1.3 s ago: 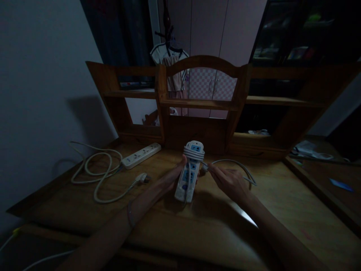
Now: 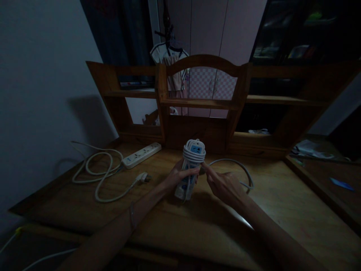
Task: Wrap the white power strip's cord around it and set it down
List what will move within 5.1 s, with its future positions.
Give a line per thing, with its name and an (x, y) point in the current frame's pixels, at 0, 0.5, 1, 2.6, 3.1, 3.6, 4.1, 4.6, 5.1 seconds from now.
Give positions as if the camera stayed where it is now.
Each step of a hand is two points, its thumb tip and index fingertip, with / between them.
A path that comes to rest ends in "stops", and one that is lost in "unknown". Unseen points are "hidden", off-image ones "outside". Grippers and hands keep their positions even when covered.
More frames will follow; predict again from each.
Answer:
white power strip with blue sockets and cord: (190, 170) (189, 170) (189, 171) (189, 159) (194, 162) (190, 159) (192, 161) (197, 169) (190, 166)
left hand: (199, 169)/(199, 169) (198, 166)/(199, 169) (194, 162)/(197, 168) (197, 165)/(187, 147) (203, 177)/(192, 149) (196, 166)/(188, 160) (194, 168)/(190, 147) (199, 176)/(195, 154) (192, 173)/(190, 155)
right hand: (211, 178)/(203, 163) (214, 176)/(203, 162) (211, 173)/(207, 160) (208, 177)/(203, 175) (210, 178)/(204, 177) (208, 176)/(204, 174) (208, 181)/(199, 172) (206, 181)/(205, 183) (217, 178)/(220, 179)

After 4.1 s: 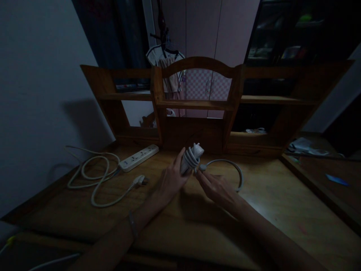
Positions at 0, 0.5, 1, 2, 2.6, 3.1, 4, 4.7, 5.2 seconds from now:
white power strip with blue sockets and cord: (188, 163) (194, 170) (187, 167) (204, 191) (187, 164) (181, 169) (191, 162) (199, 176) (203, 188)
left hand: (191, 169)/(186, 149) (196, 177)/(191, 155) (190, 175)/(187, 156) (201, 191)/(207, 178) (194, 169)/(189, 163) (185, 160)/(188, 165) (197, 169)/(186, 159) (198, 186)/(197, 173) (207, 200)/(207, 180)
right hand: (205, 181)/(196, 173) (203, 182)/(202, 184) (214, 178)/(216, 179) (214, 173)/(215, 176) (212, 169)/(208, 161) (211, 171)/(206, 166) (204, 187)/(200, 183) (202, 187)/(207, 188) (215, 185)/(230, 178)

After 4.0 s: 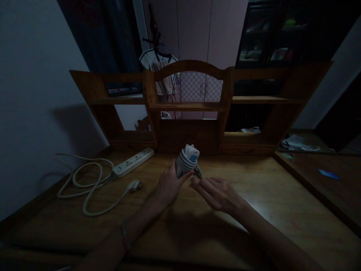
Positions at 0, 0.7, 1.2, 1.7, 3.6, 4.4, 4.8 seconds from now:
white power strip with blue sockets and cord: (185, 164) (193, 178) (198, 189) (208, 212) (183, 183) (180, 172) (172, 165)
left hand: (192, 171)/(181, 161) (193, 188)/(193, 175) (202, 201)/(202, 181) (200, 206)/(209, 201) (188, 166)/(191, 177) (185, 166)/(186, 168) (179, 162)/(177, 161)
right hand: (198, 189)/(194, 184) (196, 188)/(201, 189) (209, 186)/(223, 178) (208, 179)/(221, 177) (202, 181)/(207, 184) (204, 176)/(207, 177) (205, 173)/(205, 175)

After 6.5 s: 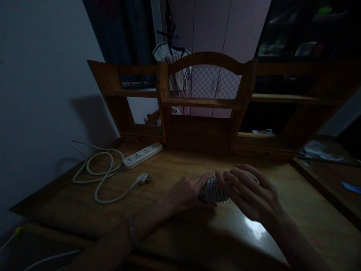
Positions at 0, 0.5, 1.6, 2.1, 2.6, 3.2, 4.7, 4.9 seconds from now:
white power strip with blue sockets and cord: (209, 190) (213, 193) (205, 176) (198, 176) (198, 181) (198, 181) (199, 177) (198, 177)
left hand: (216, 208)/(217, 176) (212, 203)/(211, 168) (208, 187)/(201, 167) (201, 168)/(200, 164) (203, 170)/(204, 170) (202, 171)/(204, 170) (204, 175)/(203, 167) (204, 174)/(203, 167)
right hand: (230, 187)/(217, 185) (233, 177)/(221, 173) (219, 175)/(211, 175) (214, 176)/(213, 167) (214, 181)/(212, 171) (210, 185)/(214, 168) (210, 182)/(212, 173) (207, 186)/(209, 174)

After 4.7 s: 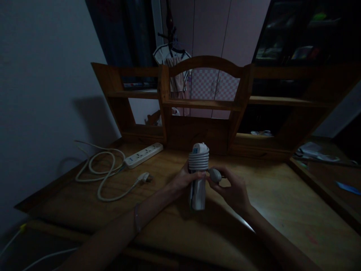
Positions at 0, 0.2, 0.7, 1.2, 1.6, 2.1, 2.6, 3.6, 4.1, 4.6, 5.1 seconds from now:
white power strip with blue sockets and cord: (199, 175) (198, 176) (196, 174) (199, 176) (203, 174) (210, 175) (210, 177) stops
left hand: (204, 173)/(203, 166) (204, 173)/(203, 166) (203, 169)/(197, 159) (203, 170)/(199, 163) (202, 167)/(199, 157) (204, 170)/(200, 160) (207, 174)/(204, 164) (207, 174)/(203, 163) (200, 165)/(204, 163) stops
right hand: (210, 180)/(212, 172) (206, 184)/(208, 173) (205, 178)/(204, 165) (203, 179)/(203, 170) (209, 174)/(208, 168) (213, 170)/(212, 169) (215, 168)/(211, 163) (215, 169)/(215, 164) stops

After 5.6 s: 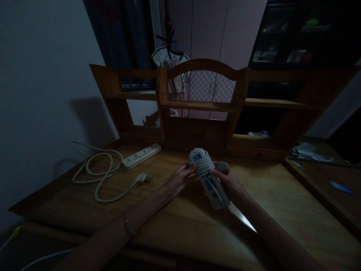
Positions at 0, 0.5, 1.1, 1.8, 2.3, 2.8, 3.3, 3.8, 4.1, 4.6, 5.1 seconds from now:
left hand: (196, 165)/(201, 163) (205, 177)/(202, 164) (208, 181)/(203, 165) (206, 177)/(202, 165) stops
right hand: (212, 169)/(211, 163) (214, 166)/(213, 162) (219, 163)/(217, 163) (214, 168)/(213, 162) stops

